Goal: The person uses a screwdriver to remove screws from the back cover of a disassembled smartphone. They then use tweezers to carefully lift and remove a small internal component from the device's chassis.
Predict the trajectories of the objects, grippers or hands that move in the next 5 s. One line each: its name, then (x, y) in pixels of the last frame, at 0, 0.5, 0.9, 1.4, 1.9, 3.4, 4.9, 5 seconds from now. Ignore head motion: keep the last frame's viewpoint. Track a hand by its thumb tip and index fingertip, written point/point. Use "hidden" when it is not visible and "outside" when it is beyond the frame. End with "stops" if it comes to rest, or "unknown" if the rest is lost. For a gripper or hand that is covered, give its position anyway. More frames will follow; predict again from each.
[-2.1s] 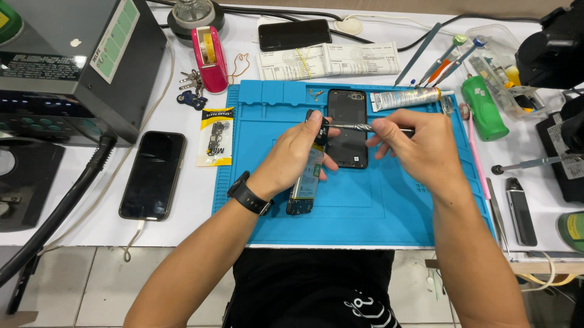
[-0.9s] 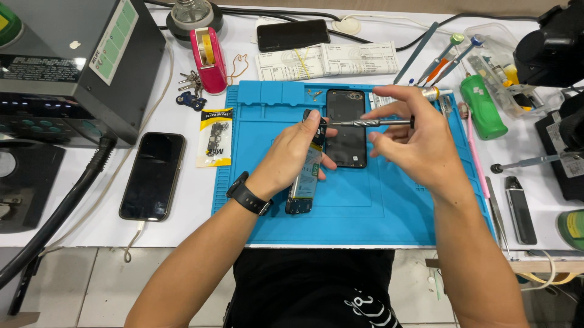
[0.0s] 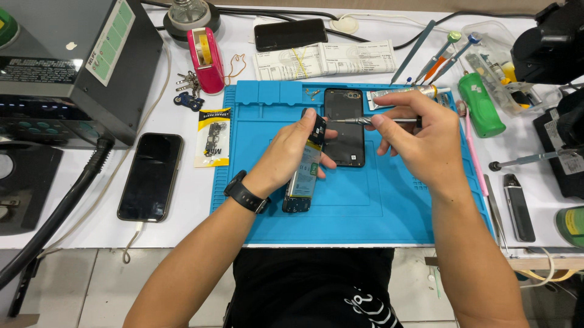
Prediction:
right hand: (377, 119)/(377, 102) (383, 113)/(382, 99) (378, 118)/(378, 105) (382, 114)/(379, 101) (381, 115)/(380, 101) (379, 117)/(378, 105) (365, 124)/(368, 120) (365, 130)/(370, 116)

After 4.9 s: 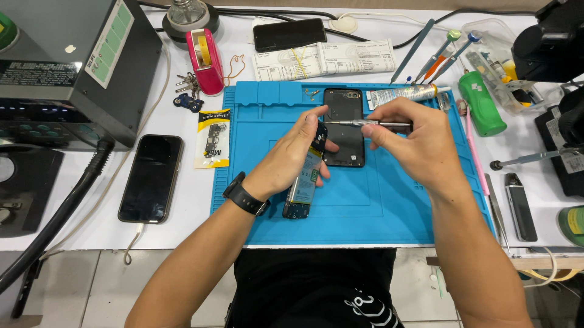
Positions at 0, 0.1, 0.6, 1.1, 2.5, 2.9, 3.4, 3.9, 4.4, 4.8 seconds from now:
left hand: (310, 113)/(328, 111) (311, 111)/(328, 110) (312, 114)/(328, 124) (314, 114)/(330, 126) (315, 114)/(329, 126) (310, 113)/(327, 121) (312, 114)/(329, 121) stops
right hand: (365, 125)/(368, 121) (364, 130)/(370, 117) (370, 130)/(370, 118) (366, 135)/(373, 110) (374, 118)/(370, 107) (380, 120)/(377, 107) stops

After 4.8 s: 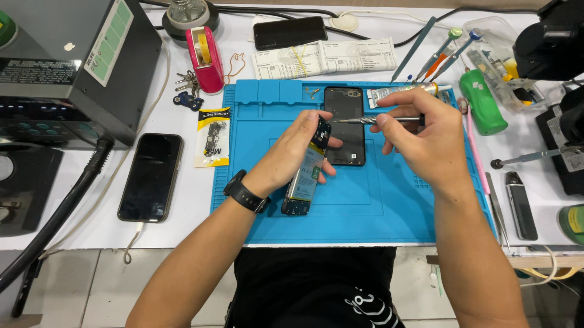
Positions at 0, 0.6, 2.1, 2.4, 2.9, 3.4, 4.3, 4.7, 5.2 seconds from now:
opened smartphone chassis with exposed battery: (307, 167) (308, 166) (303, 162) (300, 153) (300, 153) (303, 156) (305, 162) (308, 164) (308, 166)
silver precision screwdriver: (377, 119) (385, 109) (361, 118) (351, 128) (352, 127) (361, 125) (364, 123) (366, 126) (366, 128)
left hand: (315, 112)/(334, 120) (313, 111)/(331, 119) (302, 105)/(332, 115) (288, 97)/(322, 105) (290, 98)/(321, 106) (302, 102)/(324, 108) (310, 106)/(325, 107) (312, 109)/(328, 111) (315, 111)/(329, 112)
right hand: (382, 118)/(379, 104) (389, 111)/(386, 103) (363, 127)/(355, 112) (355, 135)/(350, 121) (359, 133)/(353, 122) (370, 126)/(364, 118) (365, 121)/(367, 130) (375, 111)/(372, 139) (371, 116)/(370, 139)

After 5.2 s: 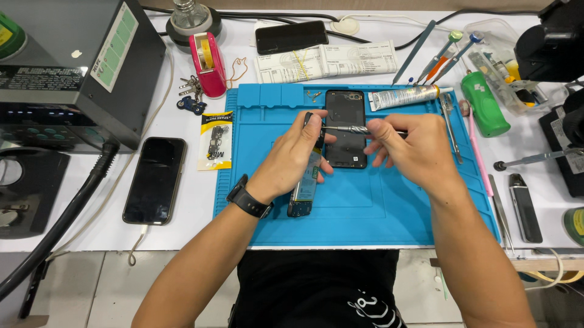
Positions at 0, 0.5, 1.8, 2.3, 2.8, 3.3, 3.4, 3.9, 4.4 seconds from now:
silver precision screwdriver: (366, 130) (365, 131) (366, 128) (372, 123) (375, 123) (387, 116) (383, 115) (373, 120) (369, 124)
left hand: (314, 114)/(329, 115) (314, 114)/(329, 116) (310, 112)/(330, 117) (310, 111)/(328, 113) (311, 110)/(333, 114) (315, 111)/(341, 123) (314, 111)/(342, 123) (316, 114)/(346, 121) (319, 116)/(341, 118)
right hand: (370, 119)/(370, 142) (371, 119)/(368, 142) (367, 129)/(363, 117) (376, 124)/(376, 112) (381, 121)/(381, 118) (391, 114)/(394, 110) (389, 113)/(392, 110) (377, 117)/(382, 114) (373, 113)/(374, 135)

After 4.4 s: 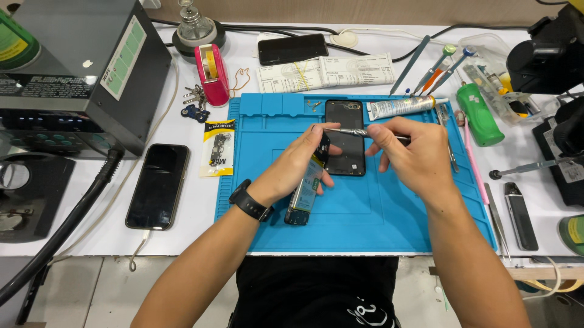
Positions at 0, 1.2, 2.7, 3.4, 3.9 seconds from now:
left hand: (318, 125)/(340, 127) (328, 155)/(331, 125) (327, 153)/(327, 124) (326, 153)/(326, 125) (325, 145)/(328, 126)
right hand: (370, 123)/(371, 144) (367, 131)/(367, 125) (372, 127)/(371, 109) (367, 149)/(371, 102) (379, 127)/(379, 120)

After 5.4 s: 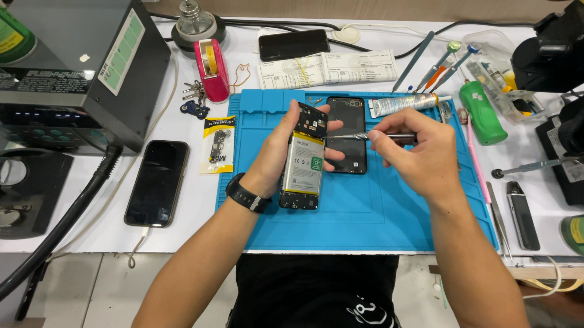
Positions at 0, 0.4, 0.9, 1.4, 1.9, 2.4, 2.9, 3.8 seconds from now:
opened smartphone chassis with exposed battery: (304, 158) (300, 156) (301, 155) (300, 155) (294, 153) (305, 170) stops
silver precision screwdriver: (371, 137) (363, 143) (345, 154) (337, 151) (337, 150) (350, 145) (347, 155) (346, 155)
left hand: (294, 103)/(332, 107) (285, 99)/(331, 103) (279, 99)/(327, 100) (276, 98)/(324, 101) (273, 96)/(319, 100) (299, 110)/(339, 122) (317, 120)/(346, 139) (306, 111)/(349, 125)
right hand: (376, 135)/(376, 130) (367, 145)/(368, 139) (348, 160)/(344, 151) (339, 159)/(335, 148) (342, 159)/(338, 149) (329, 159)/(338, 130) (339, 159)/(335, 133) (333, 152)/(334, 142)

